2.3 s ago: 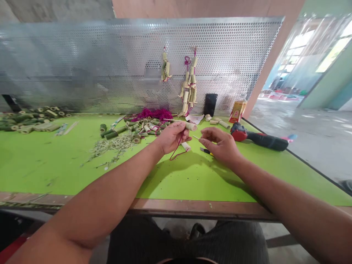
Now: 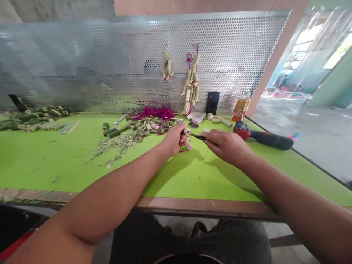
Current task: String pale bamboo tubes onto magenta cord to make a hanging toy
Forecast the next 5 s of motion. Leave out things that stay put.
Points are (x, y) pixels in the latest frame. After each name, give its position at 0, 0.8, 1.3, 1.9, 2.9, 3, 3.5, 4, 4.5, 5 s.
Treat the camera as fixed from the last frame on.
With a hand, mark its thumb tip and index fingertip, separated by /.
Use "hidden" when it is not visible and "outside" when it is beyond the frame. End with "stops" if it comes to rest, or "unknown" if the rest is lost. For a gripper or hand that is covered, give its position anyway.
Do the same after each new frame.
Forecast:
yellow and black utility knife: (205, 139) (205, 140) (204, 143) (203, 139) (201, 141) (202, 141) (201, 143) (201, 142) (203, 140) (212, 160)
left hand: (187, 122)/(185, 132) (191, 124)/(188, 134) (192, 125)/(188, 135) (189, 126)/(186, 134) (191, 128)/(187, 135) (191, 128)/(187, 135) (192, 128)/(187, 136) (192, 129)/(187, 136) (188, 124)/(183, 132) (186, 118)/(184, 130)
right hand: (206, 141)/(200, 136) (206, 141)/(200, 138) (207, 145)/(201, 144) (207, 141)/(202, 139) (206, 142)/(201, 140) (206, 142)/(201, 141) (208, 143)/(206, 146) (206, 142)/(201, 141) (208, 141)/(204, 143) (199, 147)/(200, 152)

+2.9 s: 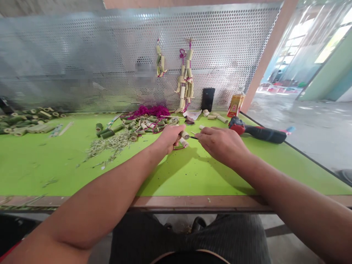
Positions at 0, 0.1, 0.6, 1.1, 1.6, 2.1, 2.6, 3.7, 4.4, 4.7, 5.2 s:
pale bamboo tubes on magenta cord: (184, 139) (184, 139) (183, 139) (184, 140) (182, 137) (183, 136) (183, 136) (184, 136) (184, 138) (184, 136) (190, 132)
yellow and black utility knife: (196, 138) (196, 139) (196, 140) (196, 139) (198, 138) (207, 157) (206, 152) (211, 156) (212, 154) (213, 155) hidden
left hand: (186, 126)/(182, 133) (186, 126)/(182, 133) (187, 126)/(182, 133) (187, 127)/(182, 134) (182, 122)/(178, 130) (180, 115)/(178, 128) (182, 116)/(180, 128) (185, 120)/(182, 132) (187, 122)/(182, 133) (186, 120)/(181, 132) (189, 121)/(190, 130)
right hand: (201, 139)/(196, 138) (201, 139)/(196, 138) (203, 140)/(201, 143) (201, 139)/(196, 138) (203, 138)/(199, 140) (194, 145)/(195, 150) (197, 142)/(197, 146) (198, 145)/(204, 150) (196, 148)/(196, 150) (199, 151)/(198, 154) (208, 137)/(208, 137)

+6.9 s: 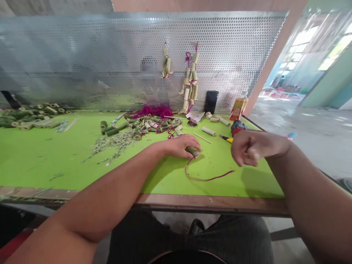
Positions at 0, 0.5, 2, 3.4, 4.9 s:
pale bamboo tubes on magenta cord: (193, 153) (197, 154) (194, 153) (185, 142) (185, 142)
left hand: (193, 159)/(201, 154) (203, 156)/(201, 158) (195, 159)/(198, 154) (181, 119)/(182, 118) (187, 137)/(188, 139)

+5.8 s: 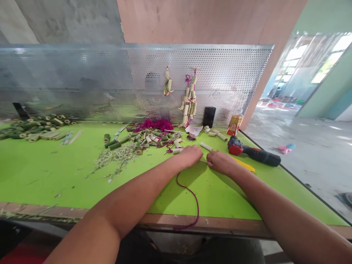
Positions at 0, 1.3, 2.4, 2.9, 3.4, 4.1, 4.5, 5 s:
yellow and black utility knife: (243, 164) (243, 164) (243, 164) (243, 164) (243, 164) (212, 143) (208, 147) (209, 147)
thin bamboo stick: (204, 161) (199, 145) (199, 145) (192, 135) (191, 136) (196, 140) (199, 143) (200, 143)
left hand: (197, 158)/(198, 159) (198, 146)/(195, 148) (196, 146)/(195, 149) (192, 136)/(193, 139) (193, 138)/(192, 140) (199, 140)/(195, 144) (202, 144)/(199, 146) (202, 144)/(200, 147)
right hand: (211, 161)/(210, 163) (201, 148)/(199, 151) (202, 148)/(200, 152) (206, 147)/(205, 151) (223, 151)/(226, 153) (209, 146)/(208, 147) (203, 148)/(210, 152) (204, 148)/(211, 152)

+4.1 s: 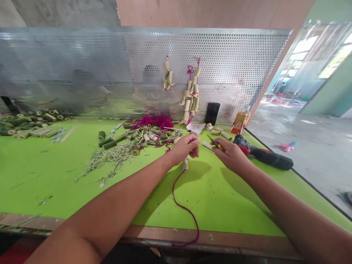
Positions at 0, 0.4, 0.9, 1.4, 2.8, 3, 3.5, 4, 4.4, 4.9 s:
yellow and black utility knife: (217, 144) (213, 149) (213, 149) (218, 149) (218, 149) (218, 149) (219, 147) (220, 143) (232, 134) (223, 147)
thin bamboo stick: (199, 142) (203, 145) (204, 145) (208, 146) (208, 146) (208, 146) (210, 146) (211, 144) (208, 147) (210, 148)
left hand: (201, 141)/(198, 145) (205, 145)/(202, 148) (206, 146)/(202, 149) (212, 146)/(206, 151) (209, 144)/(202, 145) (212, 145)/(203, 146) (214, 147)/(206, 147) (214, 146)/(205, 148) (208, 139)/(202, 142) (207, 141)/(204, 144)
right hand: (213, 148)/(212, 148) (206, 150)/(213, 154) (208, 149)/(215, 154) (215, 148)/(218, 151) (215, 148)/(218, 151) (215, 148)/(218, 151) (216, 148)/(219, 150) (217, 141)/(218, 142) (227, 134)/(230, 138) (213, 144)/(214, 147)

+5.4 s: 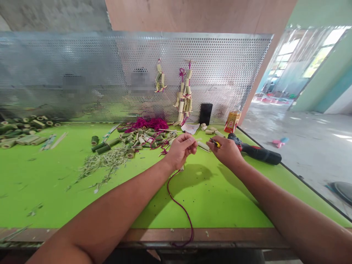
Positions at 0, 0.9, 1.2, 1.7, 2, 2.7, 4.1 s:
yellow and black utility knife: (217, 144) (211, 148) (211, 147) (211, 147) (212, 147) (233, 131) (212, 146)
thin bamboo stick: (199, 143) (203, 146) (203, 147) (204, 147) (204, 146) (211, 146) (204, 144)
left hand: (197, 138)/(192, 142) (203, 143)/(201, 147) (204, 142)/(200, 148) (204, 142)/(201, 147) (204, 142)/(201, 147) (207, 143)/(205, 148) (207, 145)/(201, 147)
right hand: (208, 143)/(209, 145) (208, 147)/(204, 145) (208, 147)/(204, 144) (208, 147)/(205, 144) (209, 147)/(205, 144) (227, 134)/(226, 133) (213, 144)/(209, 142)

